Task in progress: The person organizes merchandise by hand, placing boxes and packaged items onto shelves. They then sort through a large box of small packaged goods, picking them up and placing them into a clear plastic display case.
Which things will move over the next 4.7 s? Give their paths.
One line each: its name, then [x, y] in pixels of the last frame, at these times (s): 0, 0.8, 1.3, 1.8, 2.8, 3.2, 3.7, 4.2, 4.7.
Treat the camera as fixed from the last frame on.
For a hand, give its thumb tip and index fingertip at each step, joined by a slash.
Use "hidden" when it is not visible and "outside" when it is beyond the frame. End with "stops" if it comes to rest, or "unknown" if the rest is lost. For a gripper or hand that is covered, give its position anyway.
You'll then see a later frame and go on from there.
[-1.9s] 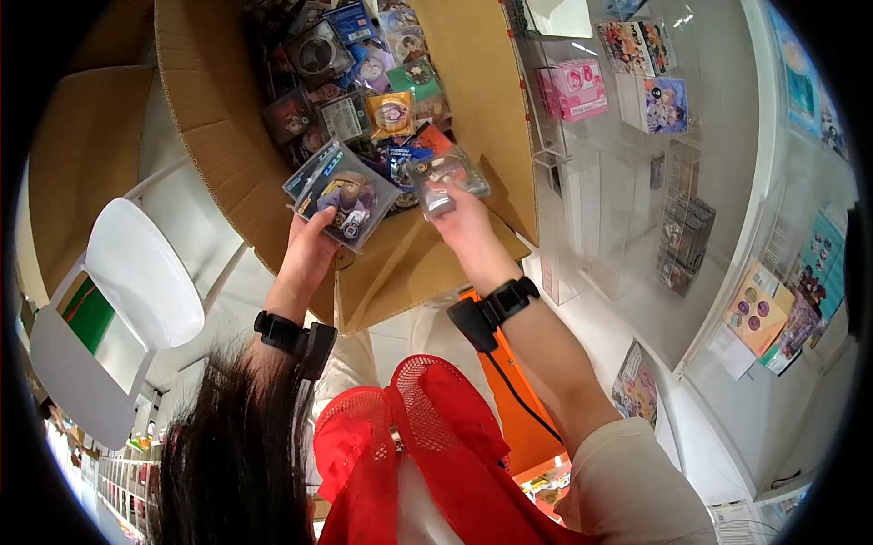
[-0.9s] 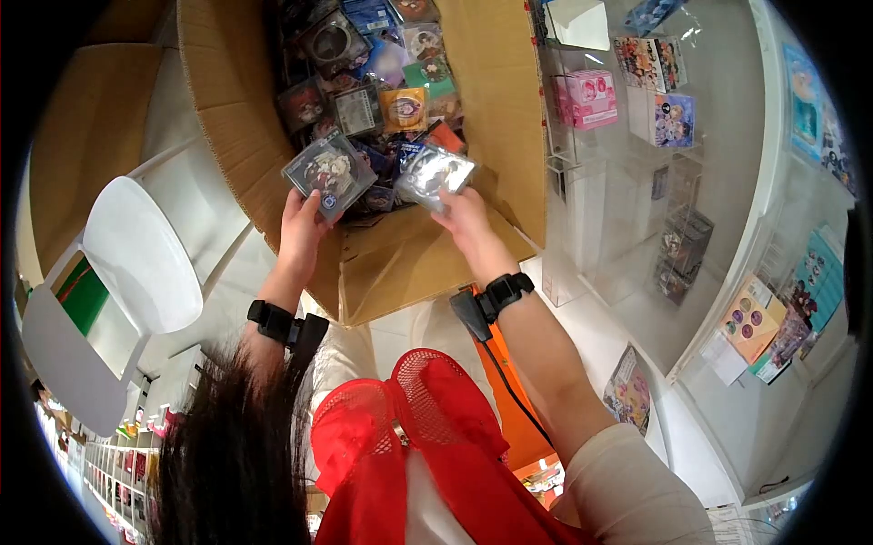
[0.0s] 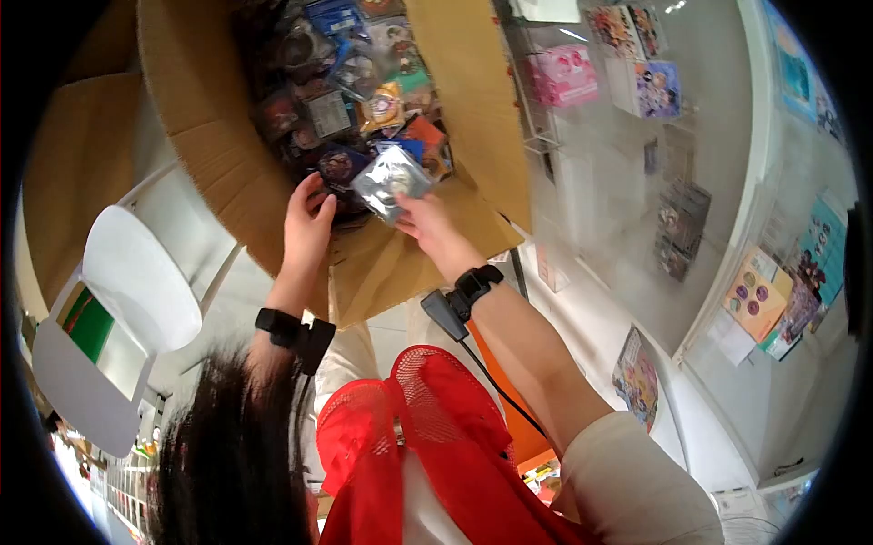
silvery wrapped badge packs: [393, 183] [346, 158] stops
stack of dark badge packs with white labels: [685, 211] [692, 205] [690, 193] [686, 187] [588, 189] [415, 260] [351, 240] [271, 202] [301, 173]
left hand: [328, 197]/[314, 176] [333, 193]/[325, 171] [335, 201]/[329, 179] [325, 202]/[321, 181] [385, 187]/[392, 186] [372, 218]/[423, 223] [353, 250]/[360, 210] [323, 234]/[322, 207] [344, 238]/[303, 177]
right hand: [394, 192]/[393, 190] [698, 202]/[702, 235] [698, 188]/[707, 222] [709, 185]/[702, 212] [633, 201]/[621, 171] [457, 315]/[478, 215] [458, 177]/[411, 162] [311, 151]/[337, 127] [369, 136]/[385, 137]

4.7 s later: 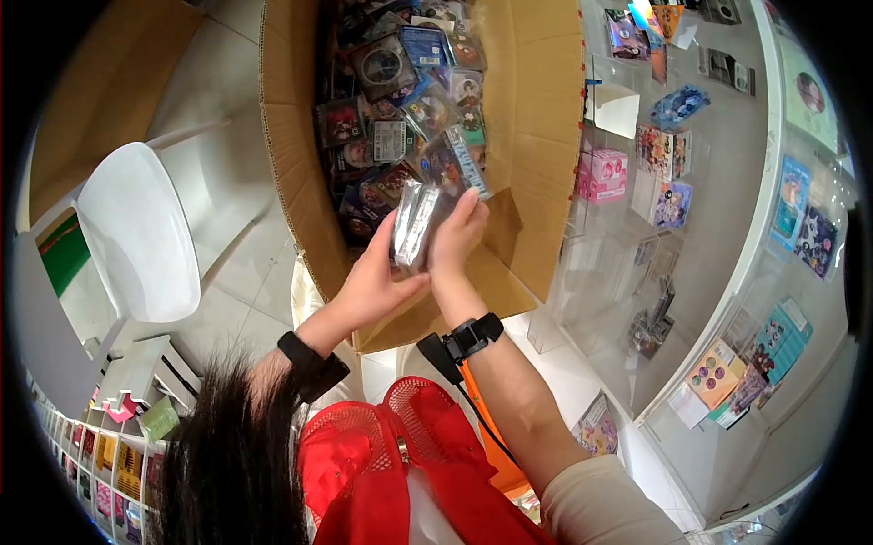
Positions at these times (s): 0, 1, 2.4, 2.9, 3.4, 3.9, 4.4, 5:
stack of dark badge packs with white labels: [426, 211] [415, 225] [431, 225] [428, 239] stops
small bunch of shiny badge packs: [663, 302] [663, 302] [663, 302] [663, 302] [661, 296] [682, 314] [479, 213] [483, 234]
left hand: [427, 276]/[400, 207] [410, 243]/[388, 220] [375, 233]/[358, 204] [380, 229]/[366, 201] [408, 241]/[402, 213] [403, 230]/[397, 205] [485, 228]/[488, 217] [403, 208]/[389, 210]
right hand: [466, 192]/[468, 194] [448, 212]/[433, 208] [444, 233]/[440, 232] [653, 273]/[669, 288] [658, 283]/[655, 295] [687, 310]/[687, 316] [513, 254]/[547, 224] [493, 251]/[497, 245]

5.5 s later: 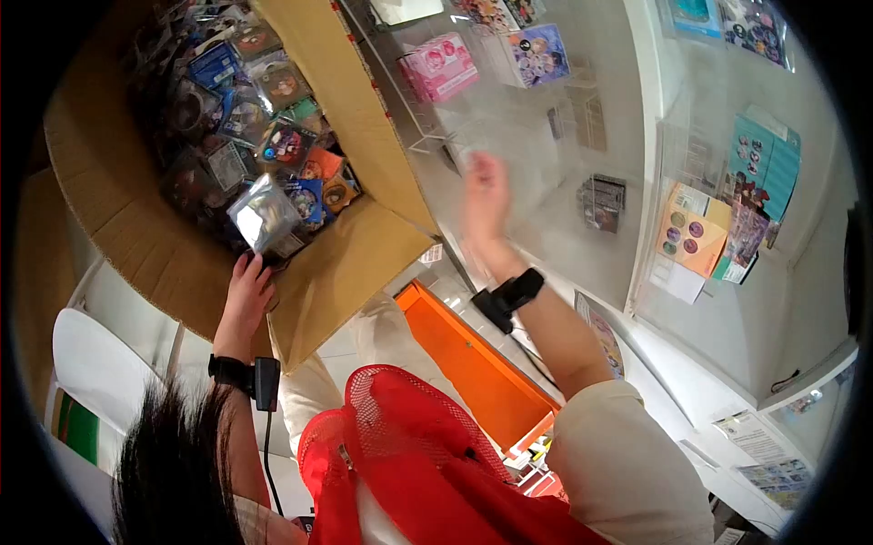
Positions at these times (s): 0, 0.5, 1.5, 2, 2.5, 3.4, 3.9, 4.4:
stack of grey packs with red badges: [604, 199] [605, 194] [602, 165] [603, 156] [601, 145] [571, 168] [318, 274] [343, 254]
left hand: [255, 255]/[251, 249] [266, 263]/[263, 253] [264, 265]/[264, 253] [254, 275]/[255, 262] [257, 265]/[259, 253] [265, 264]/[262, 247] [313, 289]/[289, 230] [249, 255]/[243, 241]
right hand: [471, 168]/[475, 157] [617, 188]/[620, 204] [612, 152]/[614, 161] [613, 138]/[614, 153] [603, 133]/[625, 155] [595, 177]/[594, 176] [321, 254]/[313, 251] [345, 220]/[337, 232]

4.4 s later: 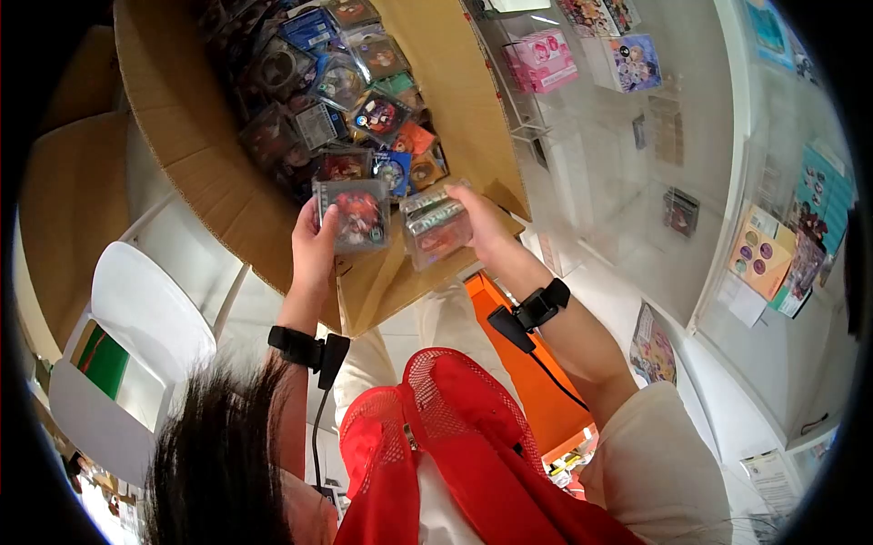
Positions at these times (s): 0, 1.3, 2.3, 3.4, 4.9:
stack of grey packs with red badges: [434, 226] [358, 197] stops
grey wrapped badge pack: [681, 211] [681, 211] [678, 207] [683, 164] [418, 202]
left hand: [339, 209]/[333, 196] [340, 224]/[314, 218] [356, 218]/[345, 205] [360, 193]/[346, 173] [328, 219]/[295, 203]
right hand: [449, 189]/[437, 201] [423, 173]/[445, 176] [689, 194]/[699, 221] [698, 182]/[701, 185] [444, 190]/[447, 194]

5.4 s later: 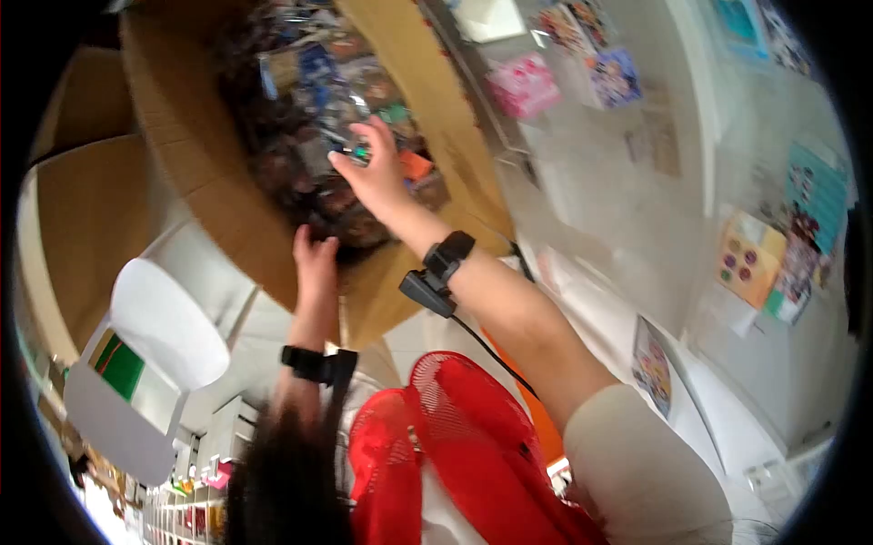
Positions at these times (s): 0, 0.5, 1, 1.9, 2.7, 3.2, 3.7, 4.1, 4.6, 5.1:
grey wrapped badge pack: [348, 146] [403, 219] [403, 219] [403, 219] [403, 219] [403, 219] [403, 219] [403, 219] hidden hidden
clear acrylic tiered display rack: [600, 198] [600, 198] [588, 197] [583, 194] [567, 209] [580, 204] [626, 222] [599, 250] [447, 262] [374, 233]
left hand: [332, 238]/[307, 223] [334, 232]/[316, 217] [503, 267]/[508, 253] [519, 251]/[499, 245] [497, 256]/[490, 251] [503, 257]/[495, 251] [584, 249]/[553, 237] [532, 283]/[506, 265] [381, 348]/[360, 316] [295, 320]/[283, 283]
right hand: [335, 158]/[356, 131] [613, 176]/[629, 172] [569, 199]/[571, 199] [674, 144]/[667, 148] [657, 161]/[659, 160] [588, 286]/[603, 295] [594, 287]/[583, 282] [558, 323]/[552, 312] [462, 379]/[472, 361] [383, 355]/[401, 332]

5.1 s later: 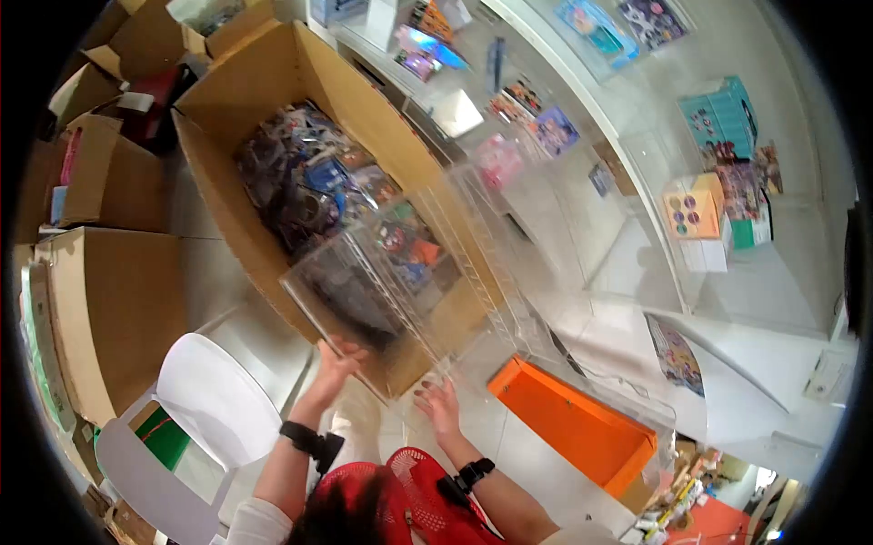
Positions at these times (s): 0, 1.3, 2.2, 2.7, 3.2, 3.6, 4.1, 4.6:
clear acrylic tiered display rack: [409, 279] [375, 297] [422, 287] [412, 282] [424, 271] [484, 273] [506, 284] [580, 301]
flat dark blue packet: [600, 178] [603, 175] [549, 207] [270, 185] hidden hidden hidden hidden
left hand: [354, 360]/[340, 335] [305, 356]/[308, 349] [340, 348]/[338, 332] [343, 349]/[338, 330] [342, 345]/[338, 328] [365, 365]/[352, 340] [409, 366]/[391, 350] [513, 359]/[505, 352]
right hand: [429, 393]/[441, 376] [587, 171]/[599, 184] [586, 244]/[574, 217] [269, 209]/[303, 152] [521, 364]/[538, 347] [557, 337]/[589, 320] [558, 295]/[558, 291] [642, 286]/[643, 285]

